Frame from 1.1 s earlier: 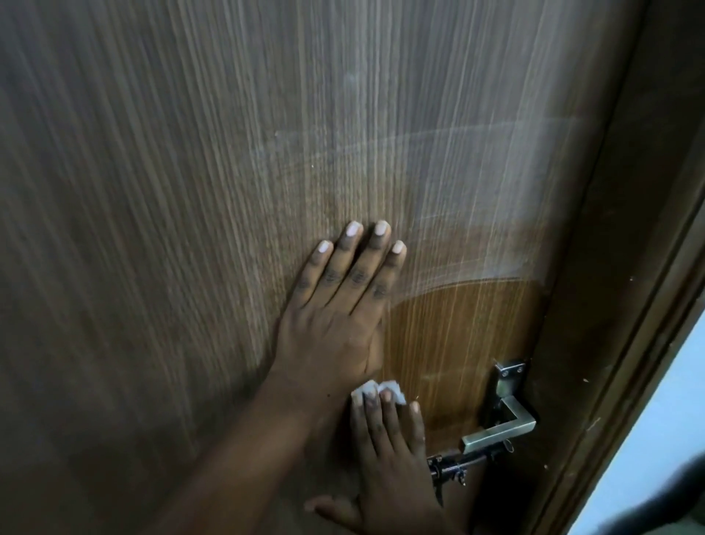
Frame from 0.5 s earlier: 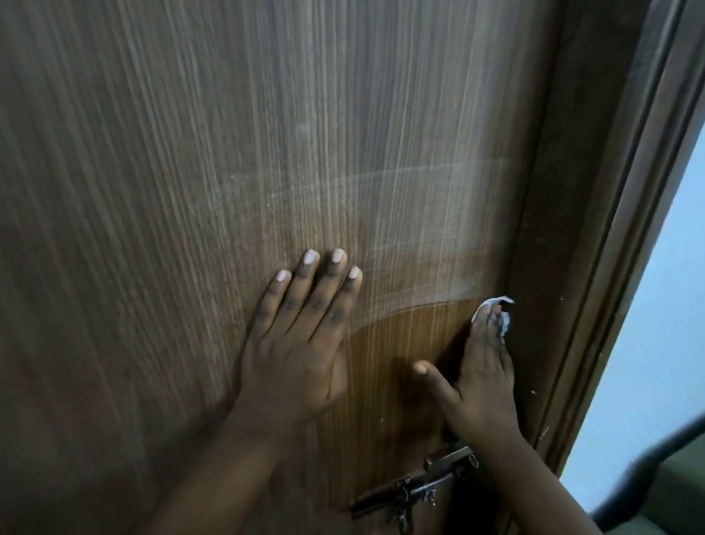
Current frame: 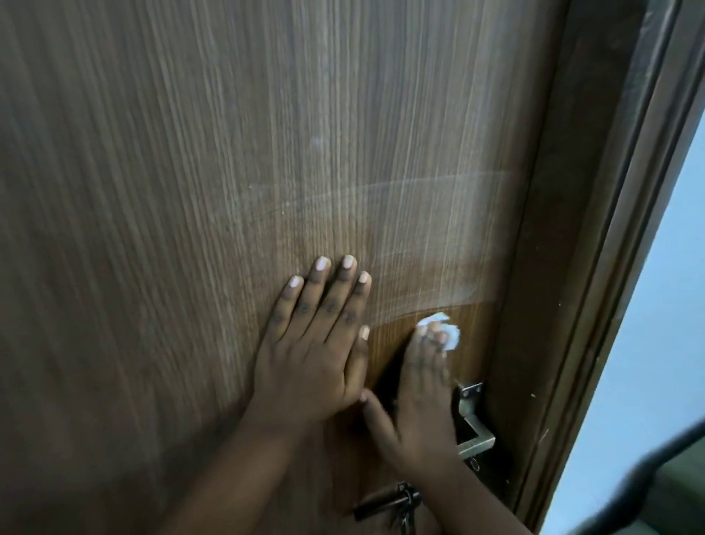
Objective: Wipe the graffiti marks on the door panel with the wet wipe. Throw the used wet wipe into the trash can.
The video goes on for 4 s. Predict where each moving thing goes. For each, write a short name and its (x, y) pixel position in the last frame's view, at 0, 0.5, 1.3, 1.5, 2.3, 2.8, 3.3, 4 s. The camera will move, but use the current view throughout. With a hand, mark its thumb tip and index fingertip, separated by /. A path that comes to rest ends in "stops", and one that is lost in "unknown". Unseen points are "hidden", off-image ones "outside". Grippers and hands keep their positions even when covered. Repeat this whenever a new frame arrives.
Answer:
crumpled white wet wipe: (439, 331) (404, 351) (420, 472) outside hidden hidden hidden hidden
left hand: (357, 322)/(355, 265) (351, 338)/(345, 276) outside outside unknown
right hand: (359, 389)/(417, 328) (402, 388)/(390, 360) (434, 515)/(421, 491) outside unknown

